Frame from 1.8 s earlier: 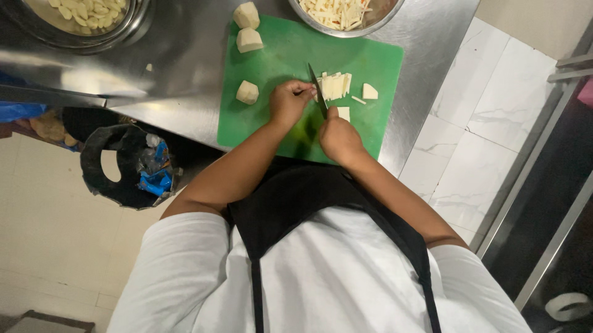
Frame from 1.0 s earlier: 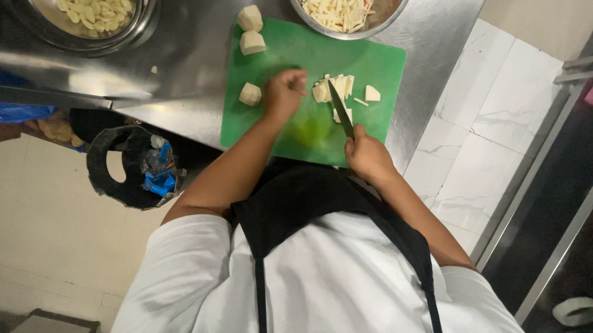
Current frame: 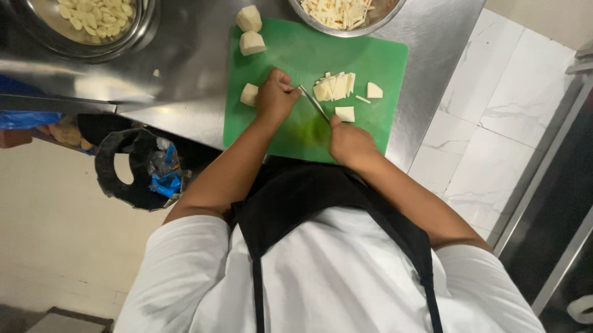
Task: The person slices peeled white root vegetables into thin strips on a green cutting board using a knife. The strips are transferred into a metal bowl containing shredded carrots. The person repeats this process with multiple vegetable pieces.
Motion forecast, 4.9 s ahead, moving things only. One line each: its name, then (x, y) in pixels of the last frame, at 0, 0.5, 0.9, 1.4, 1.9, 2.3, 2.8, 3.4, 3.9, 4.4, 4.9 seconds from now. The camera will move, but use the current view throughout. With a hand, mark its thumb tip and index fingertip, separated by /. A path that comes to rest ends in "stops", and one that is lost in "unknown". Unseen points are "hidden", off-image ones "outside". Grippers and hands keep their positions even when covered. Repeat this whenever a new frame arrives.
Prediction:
orange-handled knife: (326, 117) (370, 134) (388, 147) (393, 142) (380, 139) (381, 140) (380, 140) stops
large bunch of white vegetable strips: (335, 87) (334, 85) (342, 86) (317, 92) outside outside outside outside outside outside hidden
left hand: (298, 91)/(286, 81) (346, 148)/(360, 115) (343, 117)/(355, 92) (326, 98)/(323, 90) outside outside outside outside outside outside outside
right hand: (337, 134)/(337, 129) (379, 154)/(382, 136) (397, 176)/(402, 156) (397, 169)/(404, 151) (388, 166)/(390, 152) (386, 165)/(389, 151) (384, 165)/(387, 151) (385, 166)/(390, 152) (383, 166)/(387, 152) stops

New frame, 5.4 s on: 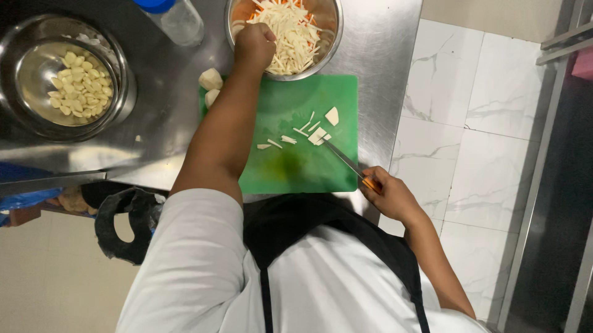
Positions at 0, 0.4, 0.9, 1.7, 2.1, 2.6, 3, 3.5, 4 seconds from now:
orange-handled knife: (354, 168) (355, 167) (360, 166) (381, 159) (348, 175) (315, 153) (319, 154) (315, 152) (311, 145)
white vegetable wedge slice: (332, 116) (332, 116) (332, 116) (332, 116) (326, 109) (289, 122) (289, 139) (302, 147) (302, 147)
left hand: (270, 44)/(272, 38) (287, 37)/(279, 32) (292, 42)/(292, 39) (331, 100)/(338, 93) (325, 114)/(325, 103) (294, 126)/(296, 118) (276, 143)/(275, 130) (299, 148)/(296, 146) (298, 148)/(295, 146)
right hand: (362, 189)/(365, 177) (362, 187)/(365, 173) (366, 187)/(370, 173) (381, 171)/(384, 164) (355, 189)/(356, 183) (322, 165)/(325, 155) (328, 169)/(334, 162) (322, 169)/(330, 164) (318, 163)/(325, 159)

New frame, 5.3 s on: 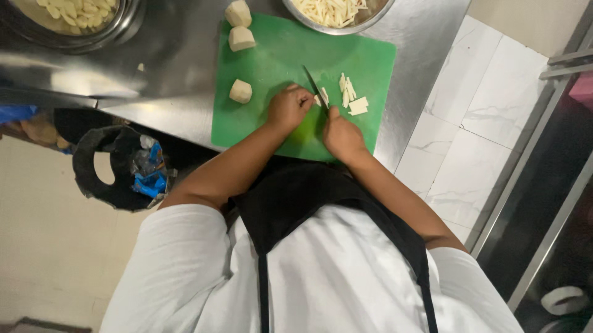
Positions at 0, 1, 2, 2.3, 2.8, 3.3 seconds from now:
orange-handled knife: (322, 102) (354, 122) (342, 124) (354, 96) (396, 81) (371, 122)
small bunch of white vegetable strips: (354, 100) (354, 100) hidden hidden hidden outside
left hand: (312, 101)/(310, 100) (334, 121)/(339, 98) (356, 94)/(361, 81) (361, 58)/(373, 44) outside outside
right hand: (329, 122)/(334, 117) (355, 141)/(365, 124) (337, 131)/(338, 131) (348, 107)/(347, 108) (390, 94)/(390, 96) (368, 135)/(369, 136)

